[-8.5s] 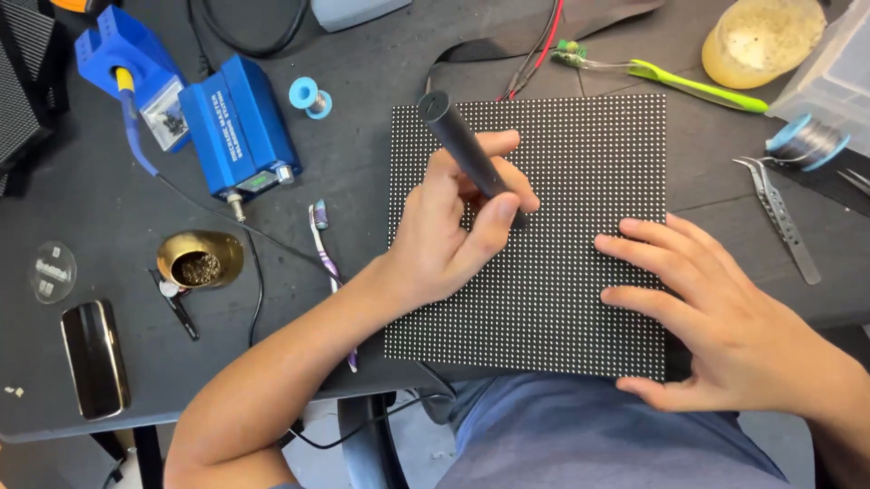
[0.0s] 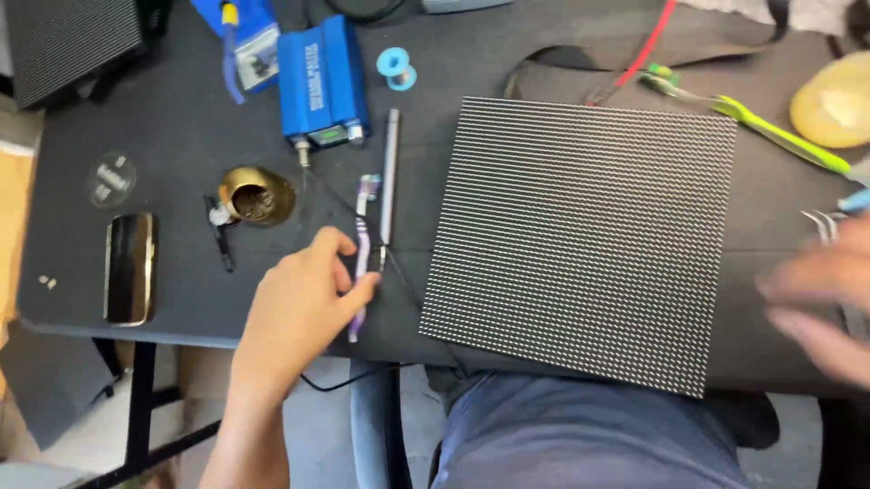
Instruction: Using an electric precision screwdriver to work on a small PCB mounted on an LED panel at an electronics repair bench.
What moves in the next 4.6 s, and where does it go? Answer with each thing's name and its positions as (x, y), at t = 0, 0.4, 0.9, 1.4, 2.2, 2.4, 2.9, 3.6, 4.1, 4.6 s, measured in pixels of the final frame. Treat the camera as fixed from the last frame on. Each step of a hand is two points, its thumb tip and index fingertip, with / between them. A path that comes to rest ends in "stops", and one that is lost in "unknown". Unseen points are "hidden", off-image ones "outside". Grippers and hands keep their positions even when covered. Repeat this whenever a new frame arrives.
dark grey electric screwdriver: (390, 183) (390, 183) (396, 183) (449, 121) (620, 152) (571, 123) (289, 124) (325, 182) (334, 195) (284, 196)
purple and white toothbrush: (363, 255) (347, 254) (372, 235) stops
left hand: (375, 282)/(352, 263) (344, 270)/(337, 270) (402, 195)/(390, 155) (473, 152)/(481, 134) (642, 201)/(639, 204) (606, 151)/(610, 154) (271, 149)/(319, 142) (271, 202)/(318, 176) (259, 200)/(305, 176) (226, 244)/(287, 213)
right hand: (779, 315)/(770, 282) (676, 243)/(680, 202) (651, 278)/(648, 205) (640, 274)/(639, 194) (614, 227)/(608, 189) (609, 228)/(603, 190) (409, 460)/(335, 406) (375, 432)/(362, 409) (379, 455)/(372, 433) (338, 399)/(283, 344)

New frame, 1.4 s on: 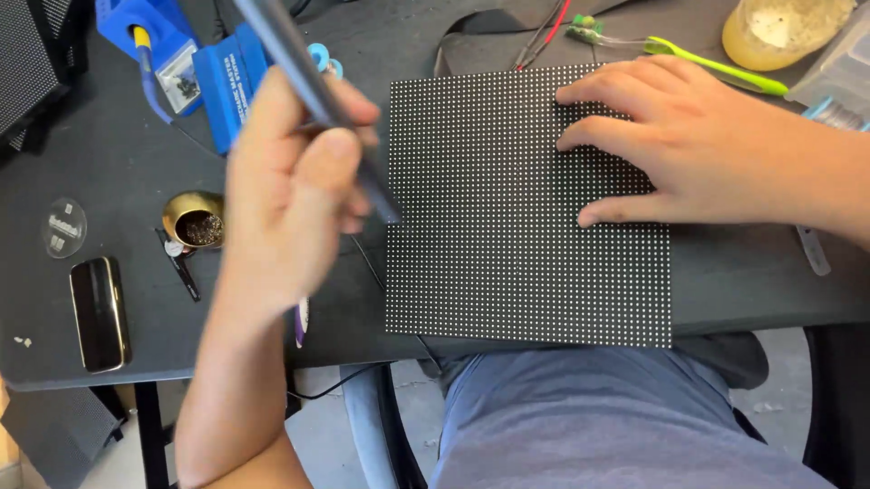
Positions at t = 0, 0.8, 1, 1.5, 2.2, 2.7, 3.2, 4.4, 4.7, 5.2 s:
dark grey electric screwdriver: (319, 102) (506, 101) (429, 78) (81, 133) (128, 190) (153, 202) (75, 214) (482, 72) (480, 87) (490, 95)
left hand: (344, 130)/(364, 110) (532, 150)/(542, 154) (460, 102)/(484, 106) (38, 169)/(128, 151) (40, 229)/(124, 189) (39, 230)/(119, 192) outside/(94, 237) (525, 118)/(536, 60) (515, 136)/(535, 96) (527, 146)/(546, 108)
right hand: (585, 227)/(570, 144) (550, 182)/(538, 144) (545, 185)/(532, 147) (395, 454)/(307, 416) (359, 432)/(344, 412) (365, 455)/(357, 434) (319, 406)/(250, 363) (452, 378)/(489, 376) (585, 129)/(604, 131) (578, 125)/(583, 92)

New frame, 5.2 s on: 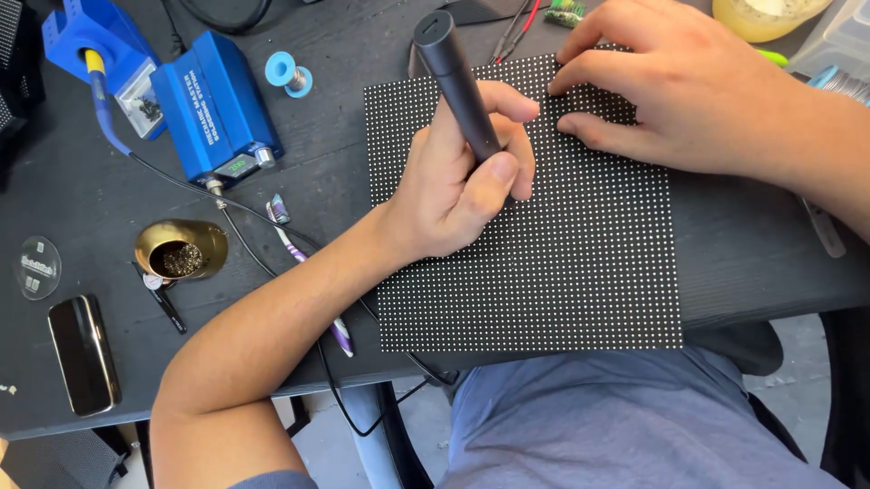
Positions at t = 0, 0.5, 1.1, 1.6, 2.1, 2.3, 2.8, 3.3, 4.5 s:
dark grey electric screwdriver: (466, 102) (496, 132) (507, 134) (509, 134) (508, 138) (507, 138) (503, 146) (502, 153) (481, 126)
left hand: (511, 156)/(529, 112) (520, 189)/(524, 171) (520, 195)/(524, 172) (524, 194)/(528, 173) (525, 195)/(528, 178) (525, 195)/(528, 177) (525, 198)/(529, 177) (523, 202)/(526, 184) (520, 190)/(524, 178)
right hand: (565, 122)/(569, 87) (566, 135)/(558, 94) (547, 166)/(538, 132) (541, 203)/(539, 161) (550, 214)/(541, 160) (549, 230)/(539, 161) (554, 239)/(535, 162) (551, 230)/(537, 164) (551, 226)/(538, 171)

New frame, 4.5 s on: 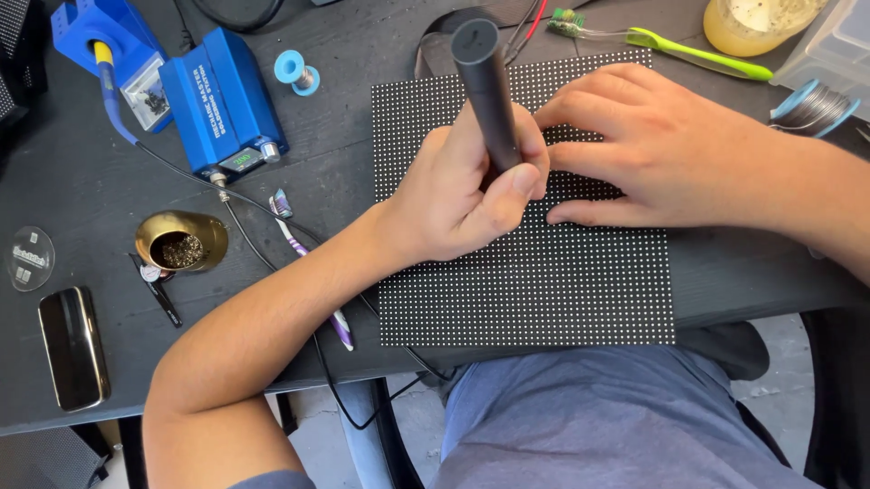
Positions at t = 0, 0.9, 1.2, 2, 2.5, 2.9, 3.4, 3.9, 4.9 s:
dark grey electric screwdriver: (493, 109) (413, 27) (386, 43) (411, 45) (413, 44) (474, 75) (465, 119) (470, 153) (485, 178)
yellow lid holding small screws: hidden outside outside outside outside (457, 150) (493, 121) stops
left hand: (530, 170)/(533, 161) (403, 88)/(359, 89) (371, 113)/(319, 113) (391, 113)/(348, 103) (392, 113)/(352, 102) (480, 175)/(462, 162) (504, 187)/(508, 112) (513, 204)/(506, 130) (521, 216)/(520, 142)
right hand: (554, 215)/(542, 162) (706, 25)/outside (544, 47)/outside outside outside (479, 168)/(476, 145) (544, 180)/(543, 161) (554, 186)/(553, 169) (555, 188)/(558, 167)

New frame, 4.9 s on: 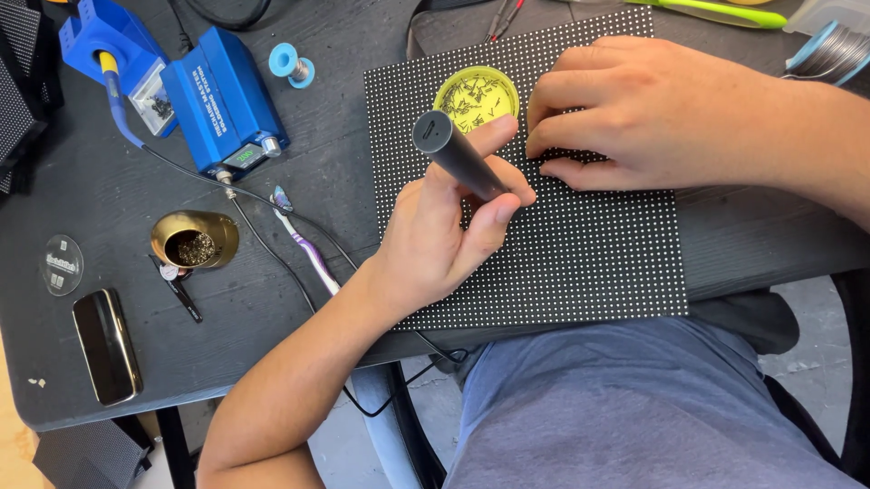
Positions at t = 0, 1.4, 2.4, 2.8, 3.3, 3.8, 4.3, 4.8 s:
dark grey electric screwdriver: (466, 166) (493, 175) (485, 173) (485, 178) (482, 181) (475, 178) (470, 194) (478, 203)
left hand: (506, 202)/(498, 127) (522, 214)/(526, 158) (517, 210)/(522, 156) (517, 213)/(522, 158) (517, 215)/(517, 157) (515, 211)/(515, 156) (510, 229)/(515, 185) (515, 237)/(525, 198)
right hand: (544, 171)/(546, 149) (553, 196)/(522, 171) (548, 209)/(570, 176) (550, 209)/(569, 176) (553, 210)/(568, 176) (554, 210)/(565, 180) (552, 208)/(549, 182) (554, 206)/(555, 183)

